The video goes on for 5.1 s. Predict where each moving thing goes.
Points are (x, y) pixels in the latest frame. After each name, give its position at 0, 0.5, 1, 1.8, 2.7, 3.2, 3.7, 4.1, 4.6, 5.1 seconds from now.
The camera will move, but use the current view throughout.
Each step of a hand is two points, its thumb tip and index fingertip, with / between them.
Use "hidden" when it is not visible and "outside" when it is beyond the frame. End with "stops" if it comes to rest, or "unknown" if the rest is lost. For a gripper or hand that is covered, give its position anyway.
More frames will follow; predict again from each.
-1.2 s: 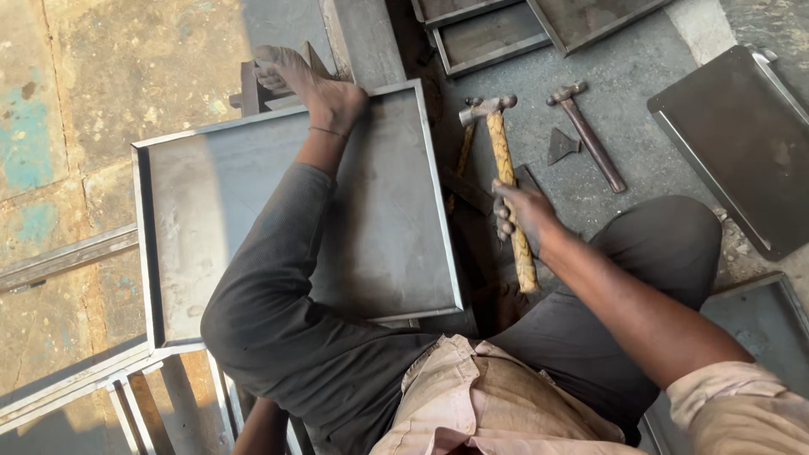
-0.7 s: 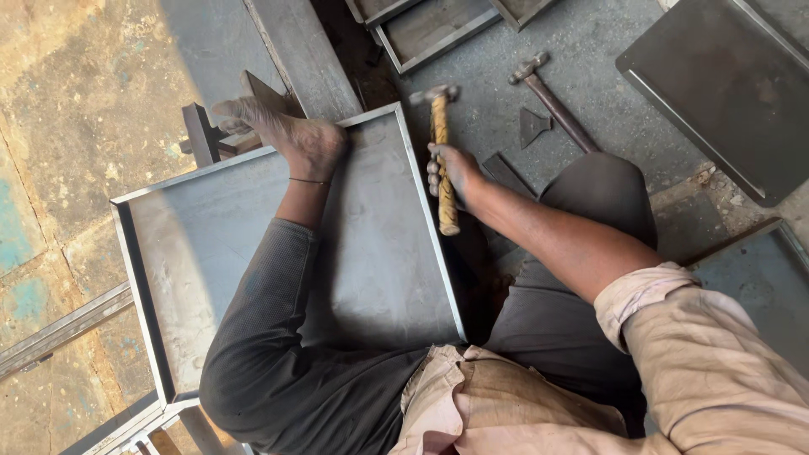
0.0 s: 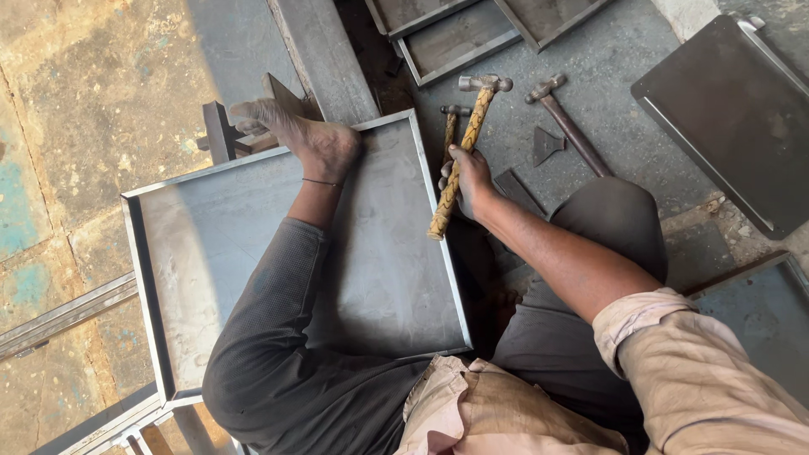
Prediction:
ball-peen hammer with thick yellow handle: (465, 147) (454, 172) (447, 179) (342, 209) (439, 261) (495, 191) (480, 186) stops
flat rectangular steel block: (461, 217) (461, 217) (461, 217) (461, 217) (461, 217) (461, 217) (447, 210) (406, 220) (405, 230) (405, 230)
triangular metal chisel: (546, 145) (546, 145) (546, 145) (546, 145) (546, 145) (546, 145) (546, 145) (546, 145) (546, 145) (527, 156)
left hand: (329, 113)/(249, 99) (331, 114)/(244, 103) (324, 116)/(236, 111) (236, 119)/(181, 124) (292, 336)/(262, 318) (279, 369)/(256, 347) (176, 382)/(149, 375) (331, 262)/(313, 243) (369, 255)/(360, 242) (373, 243)/(362, 229)
right hand: (447, 155)/(449, 167) (442, 169)/(446, 179) (436, 190)/(441, 199) (341, 245)/(343, 217) (445, 308)/(446, 296) (486, 212)/(499, 192) (455, 228)/(454, 212) (403, 234)/(414, 196) (498, 213)/(507, 205) (525, 166)/(540, 151)

